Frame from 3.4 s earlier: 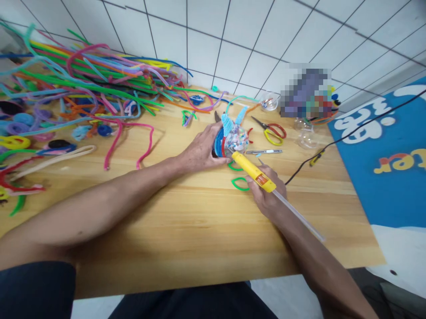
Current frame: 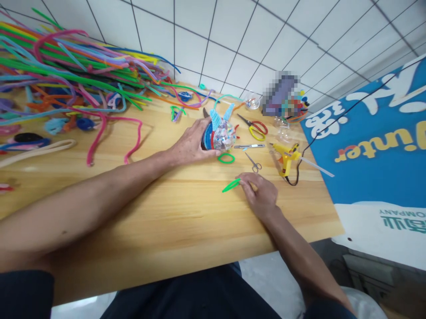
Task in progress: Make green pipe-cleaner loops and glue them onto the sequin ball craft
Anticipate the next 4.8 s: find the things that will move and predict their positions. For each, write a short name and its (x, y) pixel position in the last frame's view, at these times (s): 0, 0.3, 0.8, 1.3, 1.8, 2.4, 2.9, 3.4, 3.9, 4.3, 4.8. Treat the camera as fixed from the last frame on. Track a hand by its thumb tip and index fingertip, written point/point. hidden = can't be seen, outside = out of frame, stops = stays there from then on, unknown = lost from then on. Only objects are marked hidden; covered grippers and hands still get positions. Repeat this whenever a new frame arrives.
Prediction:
green pipe-cleaner loop: (232, 185) (232, 181) (231, 181) (231, 179) (233, 172) (231, 150) (228, 142) stops
left hand: (220, 156)/(216, 121) (221, 156)/(217, 121) (220, 156)/(216, 121) (220, 156)/(216, 121) (220, 156)/(217, 120) (221, 155)/(217, 123) (222, 155)/(218, 122) (219, 152)/(219, 122) (218, 149)/(218, 122) stops
right hand: (240, 180)/(237, 182) (245, 183)/(237, 184) (241, 189)/(234, 188) (240, 180)/(233, 180) (240, 178)/(240, 175) (238, 149)/(246, 153) (236, 141)/(240, 145) stops

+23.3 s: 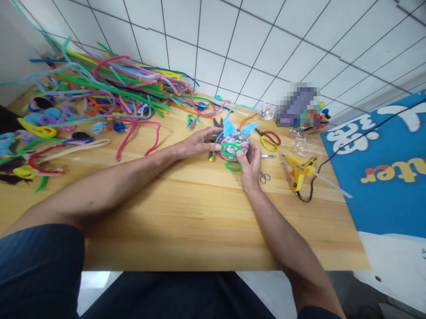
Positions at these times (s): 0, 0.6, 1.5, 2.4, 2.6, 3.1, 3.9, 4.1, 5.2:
right hand: (237, 151)/(246, 141) (232, 157)/(245, 138) (225, 157)/(246, 137) (227, 155)/(245, 138) stops

